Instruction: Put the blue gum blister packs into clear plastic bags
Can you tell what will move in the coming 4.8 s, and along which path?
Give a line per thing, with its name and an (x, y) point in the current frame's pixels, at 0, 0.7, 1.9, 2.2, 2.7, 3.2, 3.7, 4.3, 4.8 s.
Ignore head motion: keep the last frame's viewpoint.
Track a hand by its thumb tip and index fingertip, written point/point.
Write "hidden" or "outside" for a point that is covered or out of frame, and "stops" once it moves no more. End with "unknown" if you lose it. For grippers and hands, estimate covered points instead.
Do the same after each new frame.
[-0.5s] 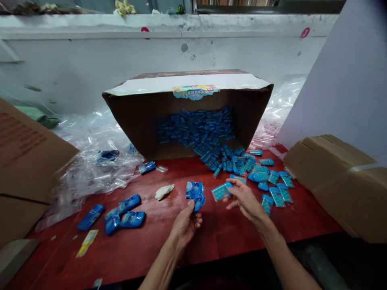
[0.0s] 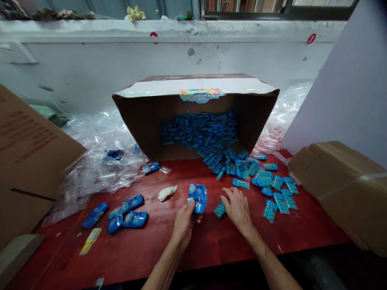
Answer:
blue gum pack: (221, 209) (219, 210) (217, 207) (214, 211) (207, 215) (208, 217) (207, 217) (162, 211) (109, 242)
blue printed plastic sleeve: (199, 205) (201, 210) (198, 205) (198, 207) (199, 211) (205, 214) (205, 214) (161, 210) (109, 242)
left hand: (196, 200)/(197, 207) (196, 203)/(199, 206) (193, 204)/(196, 207) (193, 203)/(196, 206) (198, 205)/(199, 205) (203, 212)/(207, 206) (205, 212)/(209, 213) (164, 209)/(163, 208) (195, 193)/(193, 182)
right hand: (223, 196)/(222, 191) (215, 202)/(211, 192) (217, 212)/(213, 199) (214, 218)/(210, 204) (210, 220)/(205, 207) (210, 226)/(208, 195) (212, 229)/(210, 194) (212, 215)/(208, 203) (210, 213)/(206, 207)

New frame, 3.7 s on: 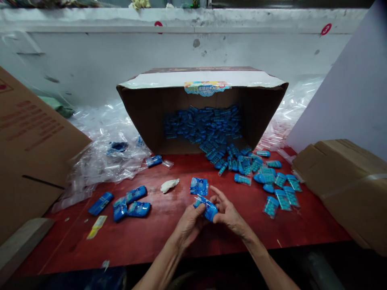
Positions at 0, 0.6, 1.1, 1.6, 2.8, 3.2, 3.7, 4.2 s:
blue gum pack: (208, 209) (165, 202) (114, 229) stops
blue printed plastic sleeve: (206, 207) (163, 201) (114, 229) stops
blue printed plastic sleeve: hidden (199, 187) (199, 187) (200, 187) (197, 195) (193, 196) (205, 191) (203, 196)
left hand: (206, 204)/(210, 206) (166, 200)/(165, 199) (196, 187)/(195, 176) (199, 184)/(201, 184) (199, 195)/(199, 199) (196, 195)/(196, 198) (205, 192)/(206, 194) (199, 198)/(200, 203)
right hand: (213, 221)/(211, 188) (213, 208)/(209, 196) (211, 206)/(208, 200) (214, 204)/(210, 199) (207, 183)/(205, 186) (208, 185)/(209, 177) (211, 188)/(209, 183) (232, 180)/(233, 172)

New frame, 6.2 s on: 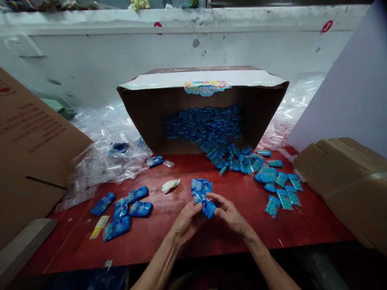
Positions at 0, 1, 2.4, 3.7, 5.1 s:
blue gum pack: (207, 206) (206, 204) (154, 185) stops
blue printed plastic sleeve: (204, 204) (204, 203) (154, 185) stops
blue gum pack: (273, 205) (273, 205) (273, 205) (261, 195) (216, 197)
blue printed plastic sleeve: hidden hidden (199, 187) (202, 190) (205, 198)
left hand: (203, 204)/(208, 199) (206, 208)/(212, 202) (199, 186)/(201, 188) (201, 191)/(201, 195) (200, 192)/(203, 195)
right hand: (215, 211)/(208, 193) (214, 212)/(211, 193) (203, 188)/(202, 183) (255, 195)/(258, 191) (215, 202)/(224, 194)

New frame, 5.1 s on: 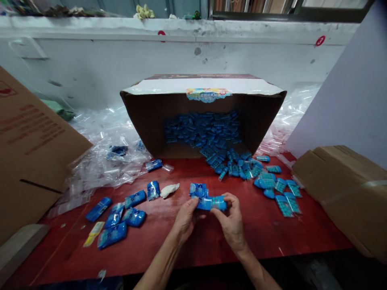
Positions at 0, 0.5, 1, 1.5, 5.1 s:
blue gum pack: (216, 203) (209, 208) (208, 213) (209, 210) hidden
left hand: (200, 198)/(202, 201) (200, 199)/(202, 199) (201, 208)/(209, 201) (204, 207)/(211, 205) (203, 198)/(204, 198)
right hand: (215, 208)/(224, 200) (216, 210)/(214, 198) (213, 226)/(211, 191) (213, 216)/(208, 200) (223, 183)/(221, 186)

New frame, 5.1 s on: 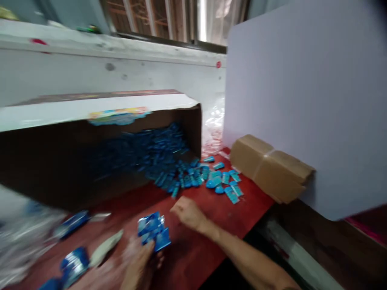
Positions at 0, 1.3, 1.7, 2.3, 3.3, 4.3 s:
blue gum pack: hidden (162, 240) (165, 252) (155, 264) (156, 268) outside
blue printed plastic sleeve: (158, 239) (145, 252) (148, 260) (149, 265) (152, 267) outside
left hand: (151, 241)/(154, 238) (136, 258)/(143, 262) (137, 257)/(147, 254) (144, 263)/(149, 254) (151, 274)/(161, 262) (129, 271)/(133, 268)
right hand: (172, 208)/(172, 211) (162, 250)/(158, 233) (164, 264)/(157, 245) (160, 270)/(145, 256) outside/(146, 265) (154, 225)/(155, 228)

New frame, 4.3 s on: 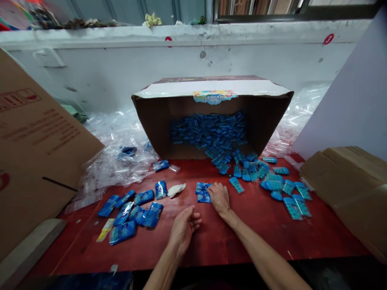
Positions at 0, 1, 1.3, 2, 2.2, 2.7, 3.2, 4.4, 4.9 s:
blue gum pack: (236, 184) (236, 184) (236, 184) (226, 193) (223, 198) (223, 202) (211, 217) (216, 213) (213, 214)
blue printed plastic sleeve: (204, 197) (209, 199) (210, 203) (208, 203) (207, 204) (208, 204) (203, 209) (206, 209) (207, 211)
left hand: (193, 208)/(194, 208) (212, 197)/(211, 203) (208, 200)/(209, 204) (204, 201)/(207, 209) (203, 202)/(206, 209) (202, 201)/(205, 207) (205, 204)/(207, 208) (206, 205)/(209, 207) (209, 209)/(214, 208)
right hand: (209, 189)/(209, 192) (215, 195)/(213, 203) (221, 188)/(222, 188) (229, 197)/(229, 184) (223, 203)/(227, 188) (222, 210)/(228, 196) (211, 227)/(213, 211) (221, 225)/(216, 205) (219, 225)/(214, 205)

